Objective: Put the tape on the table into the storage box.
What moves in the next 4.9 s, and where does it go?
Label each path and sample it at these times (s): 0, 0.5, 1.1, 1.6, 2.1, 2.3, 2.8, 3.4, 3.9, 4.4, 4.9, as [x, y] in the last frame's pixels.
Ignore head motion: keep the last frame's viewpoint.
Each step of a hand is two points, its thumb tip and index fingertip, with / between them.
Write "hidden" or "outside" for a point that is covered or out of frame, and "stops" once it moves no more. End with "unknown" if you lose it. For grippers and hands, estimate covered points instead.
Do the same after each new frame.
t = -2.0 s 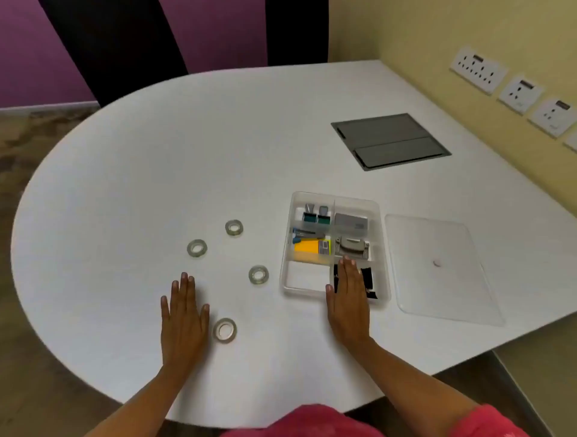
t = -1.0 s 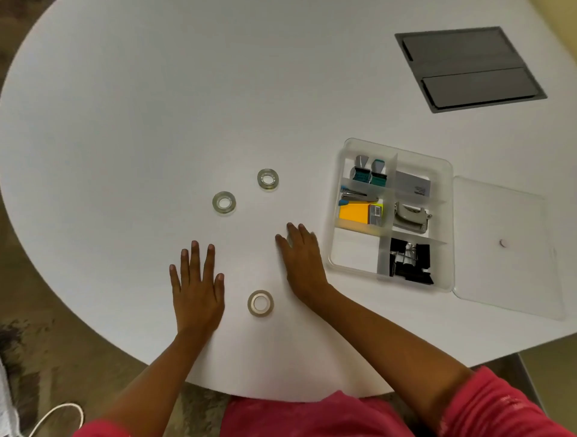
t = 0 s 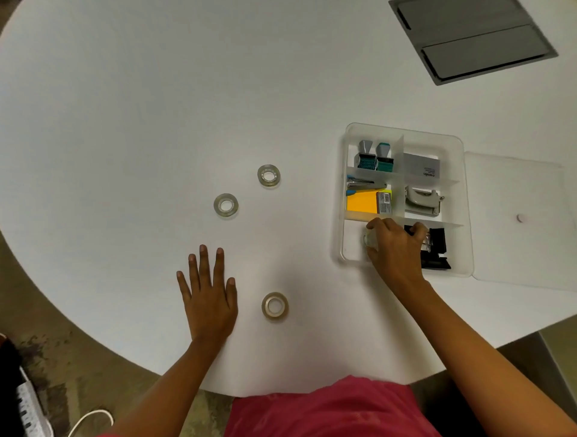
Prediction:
yellowish tape roll: [275, 305] [275, 305] [271, 301] [362, 232] [358, 232] [356, 231] stops
clear tape roll: [225, 205] [225, 205] [225, 205] [225, 205] [225, 205] [225, 205] [225, 205] [227, 210] [354, 215] [362, 246] [356, 250]
right hand: [378, 254]/[375, 233] [347, 247]/[341, 231] [283, 315]/[270, 308] [351, 232]/[371, 214] [348, 238]/[355, 221] [351, 237]/[357, 221] [282, 199]/[273, 184] [239, 217]/[220, 208] [341, 225]/[351, 201] [351, 249]/[367, 238] [323, 200]/[316, 183]

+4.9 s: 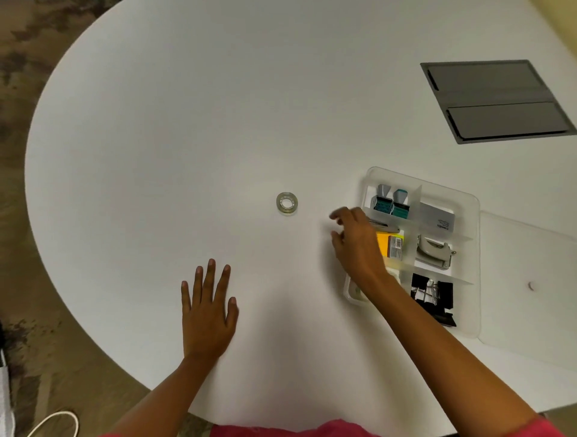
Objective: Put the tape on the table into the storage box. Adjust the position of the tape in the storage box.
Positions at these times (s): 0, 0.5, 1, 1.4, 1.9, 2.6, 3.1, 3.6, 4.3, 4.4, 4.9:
clear tape roll: [287, 203] [280, 200] [316, 212] [382, 268] [383, 278] [390, 281] stops
left hand: [230, 300]/[223, 268] [229, 300]/[223, 269] [228, 301]/[223, 268] [229, 301]/[223, 269] [311, 301]/[319, 287] [365, 296]/[374, 276] [358, 287]/[362, 277] [355, 299]/[358, 282] [356, 295]/[358, 282] stops
right hand: [337, 235]/[333, 218] [290, 213]/[276, 194] [307, 220]/[313, 198] [368, 272]/[383, 252] [374, 295]/[381, 269] [382, 309]/[394, 285] [385, 308]/[396, 292] [394, 304]/[399, 299] [394, 302]/[401, 289] [397, 302]/[402, 289] [395, 312]/[404, 288]

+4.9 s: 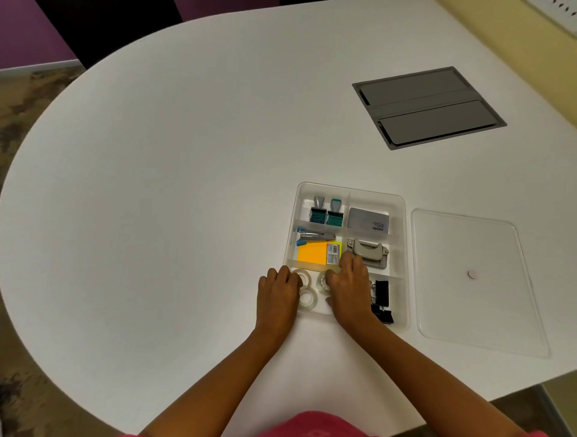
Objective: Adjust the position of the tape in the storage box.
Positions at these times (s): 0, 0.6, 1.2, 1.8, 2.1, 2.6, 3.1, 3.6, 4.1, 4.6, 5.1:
clear tape roll: [307, 298] [307, 298] [307, 298] [302, 296] [302, 296] [297, 275] [298, 276] stops
left hand: [293, 301]/[293, 290] [294, 303]/[293, 291] [300, 298]/[298, 284] [283, 277]/[279, 278] stops
right hand: [334, 315]/[339, 291] [335, 304]/[337, 290] [318, 307]/[322, 288] [313, 301]/[317, 292] [312, 301]/[316, 293] [310, 276]/[313, 271] [302, 276]/[306, 273] [313, 296]/[314, 287] [307, 301]/[312, 281] [312, 292]/[308, 288] [299, 295]/[304, 271]

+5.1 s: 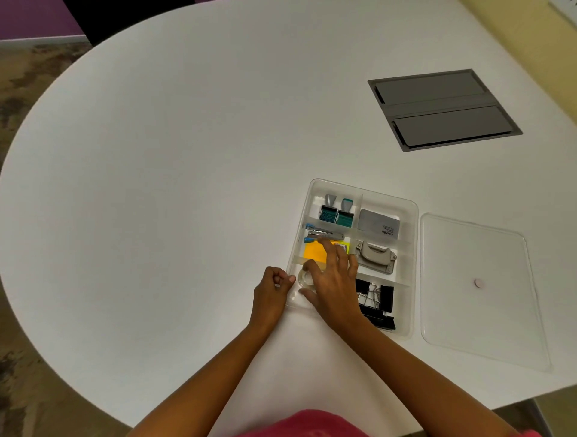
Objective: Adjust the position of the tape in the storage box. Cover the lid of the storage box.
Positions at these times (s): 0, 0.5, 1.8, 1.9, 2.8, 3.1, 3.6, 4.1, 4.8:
clear plastic box lid: [481, 287] [481, 287] [481, 287] [483, 289] [465, 200] [433, 185] [362, 233] [357, 251] [354, 253]
left hand: [289, 274]/[285, 275] [289, 275]/[284, 277] [291, 276]/[287, 278] [291, 276]/[286, 278] [301, 275]/[286, 260] [313, 267]/[305, 253] [290, 276]/[288, 265] [294, 281]/[281, 280] [285, 292]/[282, 290]
right hand: [304, 294]/[312, 271] [302, 297]/[301, 283] [420, 325]/[425, 334] [424, 326]/[426, 332] [475, 293]/[472, 320] [499, 295]/[520, 347] [430, 294]/[439, 327] [415, 321]/[419, 332] [405, 324]/[406, 334]

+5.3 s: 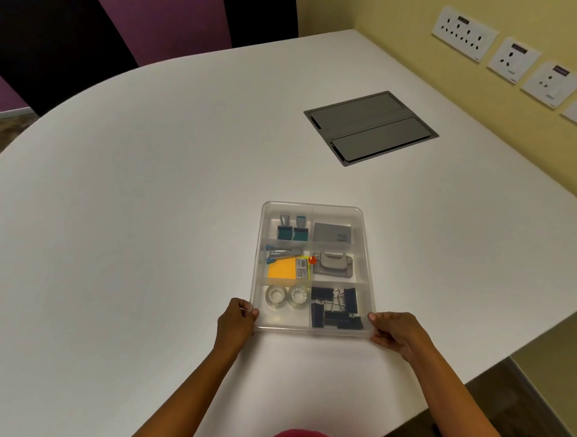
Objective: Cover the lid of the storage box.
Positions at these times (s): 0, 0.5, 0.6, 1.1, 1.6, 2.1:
left hand: [254, 309]/[252, 311] [265, 237]/[260, 243] [267, 225]/[261, 232] [271, 209]/[267, 212] [272, 205]/[262, 208] [292, 249]/[272, 221]
right hand: [368, 318]/[372, 325] [359, 244]/[366, 249] [356, 235]/[365, 237] [350, 209]/[358, 215] [349, 209]/[359, 215] [344, 248]/[364, 231]

